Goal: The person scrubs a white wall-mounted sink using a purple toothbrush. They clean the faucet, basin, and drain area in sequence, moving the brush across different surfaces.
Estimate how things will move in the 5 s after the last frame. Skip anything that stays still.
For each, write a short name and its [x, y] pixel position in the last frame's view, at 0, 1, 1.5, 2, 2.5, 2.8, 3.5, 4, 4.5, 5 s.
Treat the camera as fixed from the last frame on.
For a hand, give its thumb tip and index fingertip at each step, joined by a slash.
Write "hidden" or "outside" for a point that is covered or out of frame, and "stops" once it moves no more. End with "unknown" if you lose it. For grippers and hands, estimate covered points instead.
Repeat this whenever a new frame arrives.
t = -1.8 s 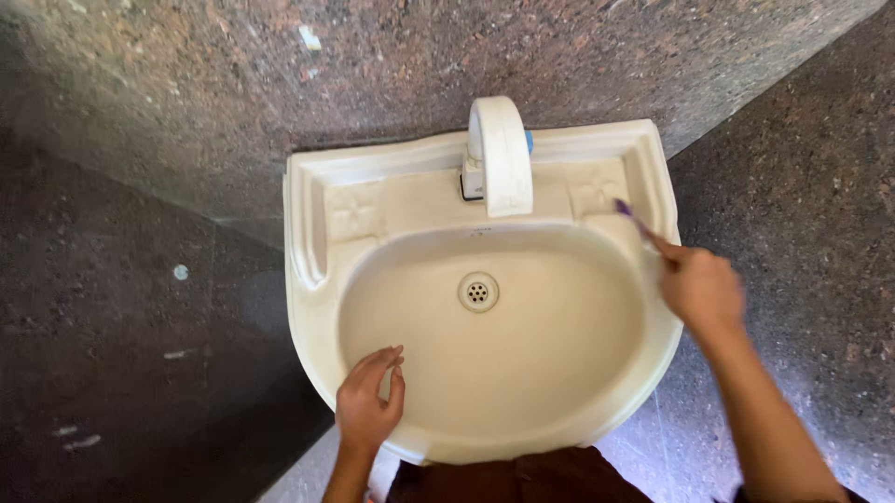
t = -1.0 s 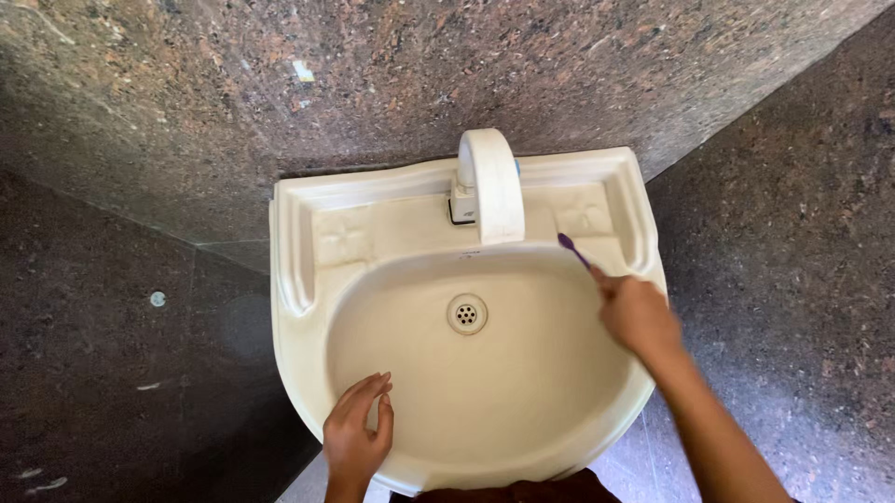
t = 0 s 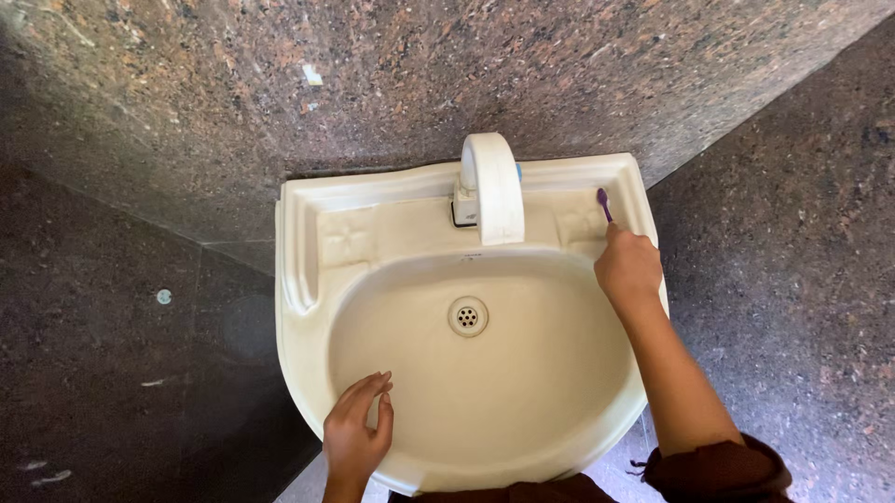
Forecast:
purple toothbrush: [608, 217] [608, 219] [605, 216] [545, 239] [479, 265] [482, 261] [491, 251] [484, 238] [489, 254] [460, 252]
white curved faucet spout: [496, 180] [496, 180] [496, 180] [496, 180] [496, 180] [512, 181] [444, 144] [428, 130] [458, 178] [501, 177]
left hand: [383, 396]/[386, 377] [386, 399]/[390, 380] [385, 400]/[390, 383] [389, 402]/[393, 383] [418, 312]/[407, 283] [548, 217]/[478, 158] [435, 182]/[426, 127] [406, 156]/[391, 116] [459, 243]/[447, 180] [431, 304]/[431, 277]
right hand: [616, 248]/[610, 232] [612, 251]/[607, 245] [603, 243]/[599, 240] [533, 260]/[526, 252] [499, 299]/[489, 272] [542, 279]/[536, 255] [495, 268]/[488, 248] [484, 259]/[477, 258] [489, 272]/[479, 251] [482, 296]/[473, 265]

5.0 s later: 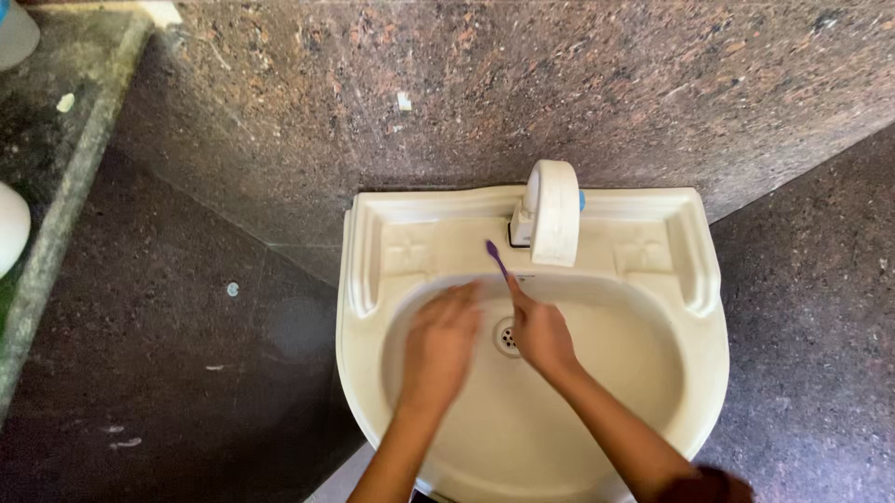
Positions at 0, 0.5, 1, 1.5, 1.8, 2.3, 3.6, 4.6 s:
purple toothbrush: [502, 267] [454, 245] [421, 244] [397, 249] [395, 316] [390, 342] [418, 269] [439, 241]
left hand: [478, 316]/[478, 290] [395, 346]/[390, 341] [387, 348]/[390, 329] [362, 355]/[367, 316] [355, 356]/[360, 316] [358, 338]/[355, 313] [368, 338]/[365, 315] [378, 341]/[370, 317]
right hand: [522, 311]/[513, 280] [486, 288]/[465, 250] [457, 272]/[430, 247] [437, 276]/[407, 247] [450, 341]/[413, 314] [439, 370]/[404, 343] [466, 283]/[455, 286] [478, 280]/[450, 244]

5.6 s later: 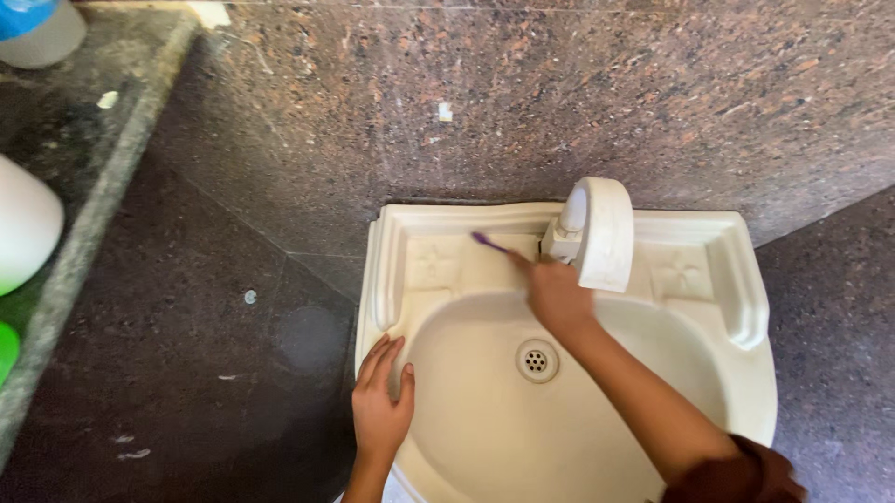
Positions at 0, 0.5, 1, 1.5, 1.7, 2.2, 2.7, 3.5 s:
purple toothbrush: [496, 247] [502, 242] [518, 241] [416, 241] [417, 257] [410, 266] [412, 337] [405, 337]
left hand: [405, 366]/[399, 340] [407, 366]/[399, 340] [406, 367]/[400, 341] [404, 366]/[398, 339] [401, 365]/[390, 337] [400, 364]/[382, 335] [395, 361]/[362, 329] [393, 361]/[367, 329]
right hand: [544, 275]/[512, 249] [541, 283]/[516, 251] [551, 282]/[529, 251] [450, 276]/[429, 255] [447, 293]/[431, 289] [437, 304]/[423, 293] [451, 381]/[421, 345] [459, 362]/[423, 338]

